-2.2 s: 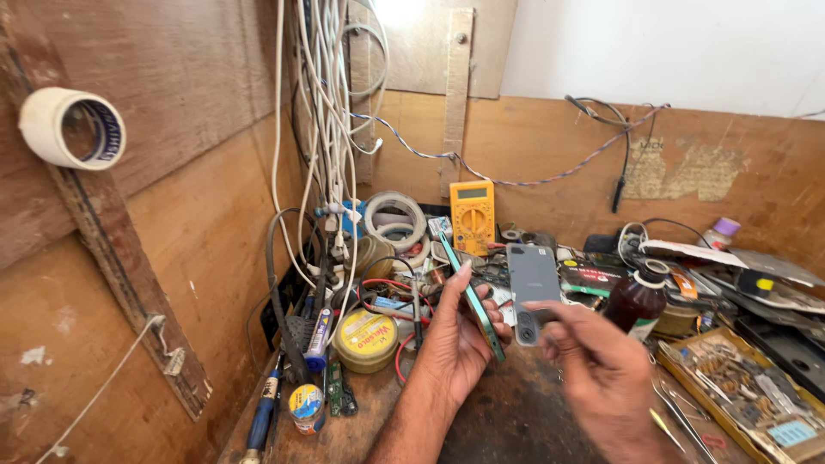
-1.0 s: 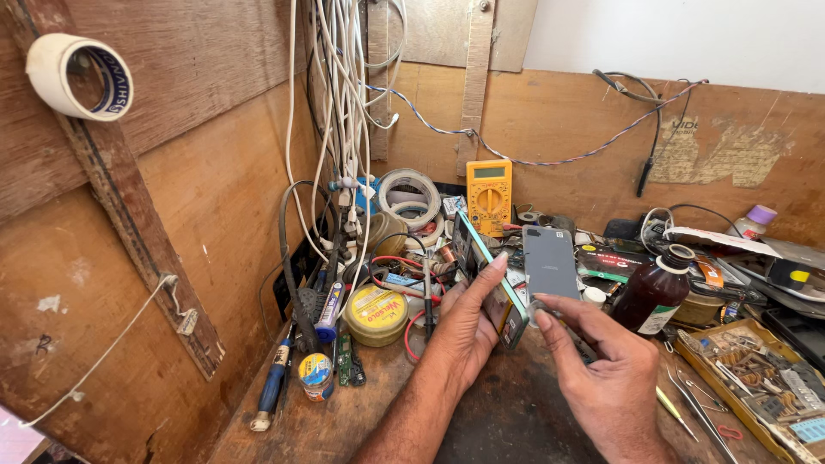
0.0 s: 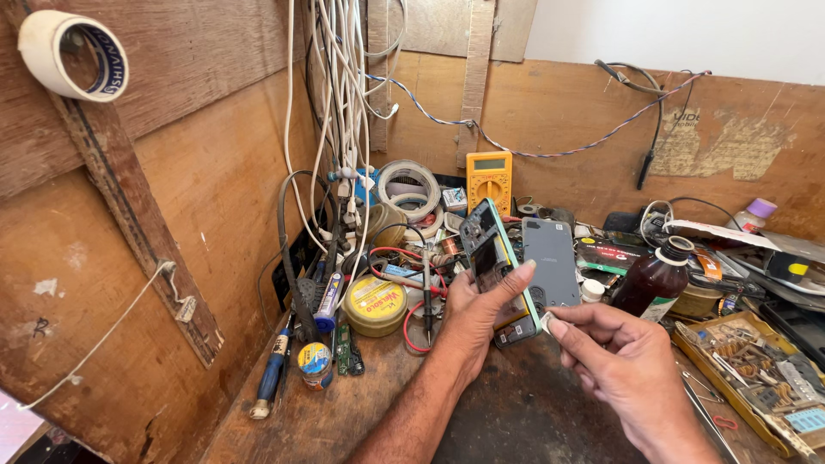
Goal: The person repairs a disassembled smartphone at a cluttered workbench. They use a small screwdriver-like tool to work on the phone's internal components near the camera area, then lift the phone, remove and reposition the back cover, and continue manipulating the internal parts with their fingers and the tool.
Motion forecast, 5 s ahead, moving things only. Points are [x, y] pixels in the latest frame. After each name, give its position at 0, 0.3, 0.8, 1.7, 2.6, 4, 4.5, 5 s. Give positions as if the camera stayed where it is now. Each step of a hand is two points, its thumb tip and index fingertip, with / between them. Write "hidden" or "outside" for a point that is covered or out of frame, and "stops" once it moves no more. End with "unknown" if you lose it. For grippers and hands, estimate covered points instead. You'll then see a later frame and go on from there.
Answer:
mint-green smartphone with exposed internals: [500, 271] [499, 271] [498, 272] [503, 271] [499, 273] [508, 277] [509, 277] [477, 267]
thin metal pry blade tool with blue end: [549, 324] [548, 323] [546, 324] [568, 344] [550, 317] [549, 321] [580, 365] [585, 358]
left hand: [523, 271]/[518, 261] [525, 270]/[517, 261] [523, 270]/[520, 259] [521, 271]/[506, 256] [503, 256]/[505, 257] [517, 266]/[502, 264] [517, 261]/[514, 253] [485, 246]/[494, 251]
right hand: [557, 327]/[549, 322] [559, 326]/[549, 321] [555, 328]/[547, 318] [552, 339]/[551, 321] [550, 315]/[551, 304] [552, 314]/[549, 309] [561, 319]/[553, 321] [559, 310]/[552, 328]

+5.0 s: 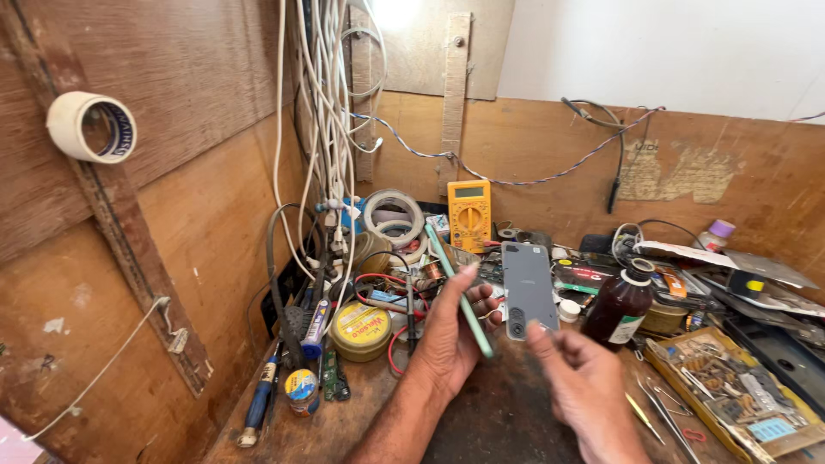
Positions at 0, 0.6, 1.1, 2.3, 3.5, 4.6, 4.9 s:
mint-green smartphone with exposed internals: [459, 291] [483, 314] [519, 310] [521, 289] [538, 288] [526, 313] [524, 316]
thin metal pry blade tool with blue end: [563, 377] [568, 368] [613, 351] [583, 319] [603, 354] stops
left hand: [466, 271]/[475, 275] [452, 266]/[493, 274] [493, 335]/[462, 309] [537, 315]/[528, 247] [552, 323]/[543, 256] [540, 341]/[557, 273] [524, 334]/[528, 312]
right hand: [537, 331]/[532, 349] [544, 336]/[537, 347] [584, 322]/[576, 327] [585, 317]/[580, 313] [580, 326]/[587, 311] [557, 336]/[573, 325] [559, 333]/[577, 315]

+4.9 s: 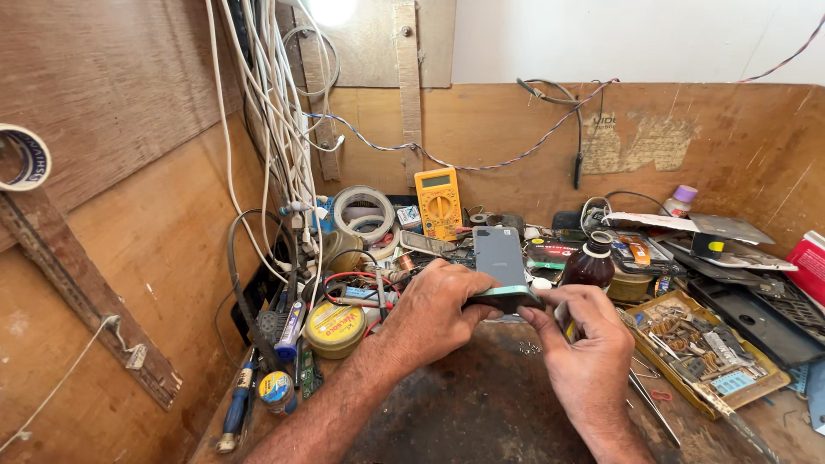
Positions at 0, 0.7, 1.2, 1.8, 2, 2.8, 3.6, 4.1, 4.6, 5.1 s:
mint-green smartphone with exposed internals: [492, 298] [492, 289] [483, 313] [484, 313] [483, 312] [484, 319] [487, 320] [487, 322] [488, 322] [500, 315]
thin metal pry blade tool with blue end: [567, 326] [564, 327] [544, 360] [520, 292] [503, 274] [472, 243] [477, 245] [478, 246] [476, 247] [520, 309]
left hand: [493, 316]/[495, 294] [466, 234]/[481, 251] [432, 239]/[465, 245] [447, 240]/[464, 250] [445, 239]/[461, 250] [446, 241]/[464, 247] [452, 242]/[470, 249] [453, 244]/[473, 250] [453, 246]/[473, 252] [462, 254]/[474, 255]
right hand: [528, 310]/[543, 292] [537, 307]/[524, 316] [515, 324]/[511, 337] [526, 289]/[518, 301] [499, 267]/[497, 275] [472, 243]/[467, 237] [477, 244]/[478, 241] [480, 246]/[482, 244] [480, 249]/[480, 246] [496, 261]/[499, 264]

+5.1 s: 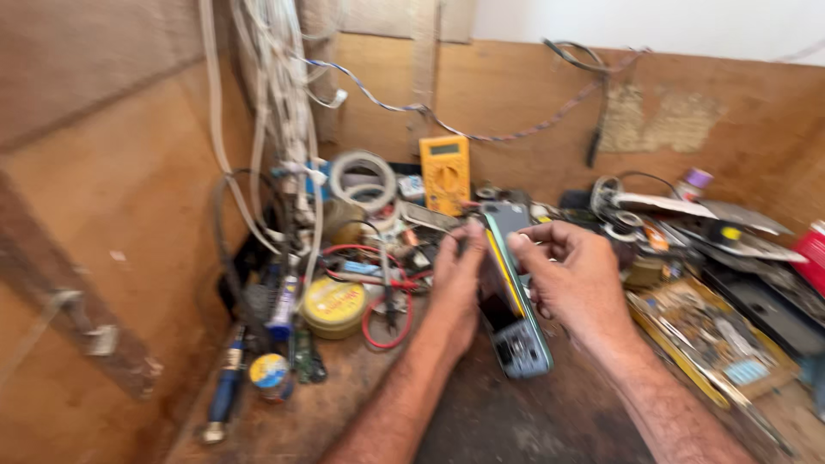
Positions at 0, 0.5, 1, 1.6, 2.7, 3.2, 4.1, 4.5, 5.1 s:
mint-green smartphone with exposed internals: [509, 296] [526, 278] [515, 252] [506, 234] [506, 244] [534, 245] [478, 264] [459, 257] [449, 252]
thin metal pry blade tool with blue end: [533, 291] [578, 360] [568, 332] hidden hidden [604, 285] [549, 274] [546, 303] [543, 317]
left hand: [471, 230]/[482, 232] [506, 243]/[501, 211] [493, 258]/[497, 233] [492, 254]/[491, 214] [491, 261]/[492, 225] [491, 269]/[494, 229] [487, 244]/[495, 246] [481, 243]/[461, 230] [479, 241]/[433, 232]
right hand: [512, 239]/[512, 242] [546, 279]/[543, 283] [545, 275]/[542, 275] [549, 280]/[546, 282] [545, 281]/[538, 282] [557, 275]/[564, 260] [565, 259]/[537, 265] [521, 296]/[518, 284] [519, 308]/[518, 290]

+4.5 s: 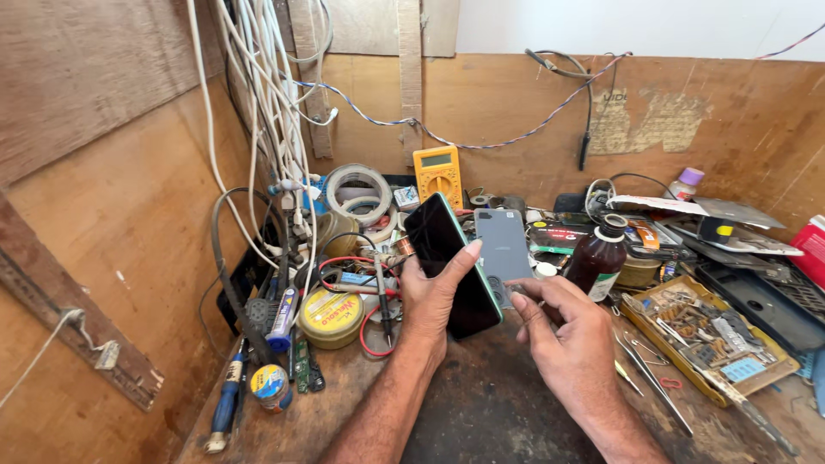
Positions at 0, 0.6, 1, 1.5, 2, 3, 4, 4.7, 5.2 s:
mint-green smartphone with exposed internals: [452, 264] [443, 260] [446, 261] [446, 261] [446, 261] [434, 256] [488, 283] [457, 256] [463, 257]
thin metal pry blade tool with blue end: [539, 307] [536, 321] [537, 325] [535, 326] [540, 323] [549, 319] [545, 308] [499, 291] [500, 297]
left hand: [472, 250]/[454, 238] [471, 248]/[428, 241] [479, 251]/[428, 246] [482, 250]/[429, 249] [482, 251]/[427, 255] [449, 235]/[428, 229] [474, 244]/[487, 244] [463, 243]/[463, 225] [475, 252]/[468, 228]
right hand: [514, 301]/[511, 289] [512, 313]/[511, 294] [511, 313]/[511, 293] [507, 312]/[504, 292] [503, 314]/[500, 287] [548, 283]/[540, 286] [523, 309]/[523, 320] [504, 297]/[497, 280] [505, 302]/[498, 294]

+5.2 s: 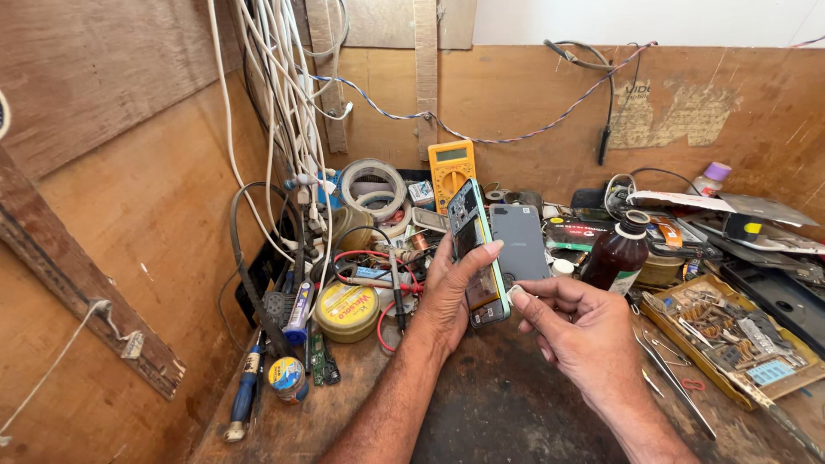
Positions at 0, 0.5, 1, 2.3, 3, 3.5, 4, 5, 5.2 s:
left hand: [491, 248]/[484, 224] [499, 256]/[488, 227] [486, 246]/[489, 237] [483, 232]/[501, 234] [485, 237]/[502, 246] [485, 235]/[502, 244] [485, 236]/[501, 245] [468, 224]/[481, 233] [460, 221]/[475, 244]
right hand: [521, 299]/[514, 290] [514, 305]/[510, 296] [523, 298]/[520, 289] [516, 294]/[512, 279] [512, 293]/[508, 284] [509, 294]/[506, 286] [507, 295]/[505, 290] [512, 301]/[509, 286] [506, 308]/[503, 295]

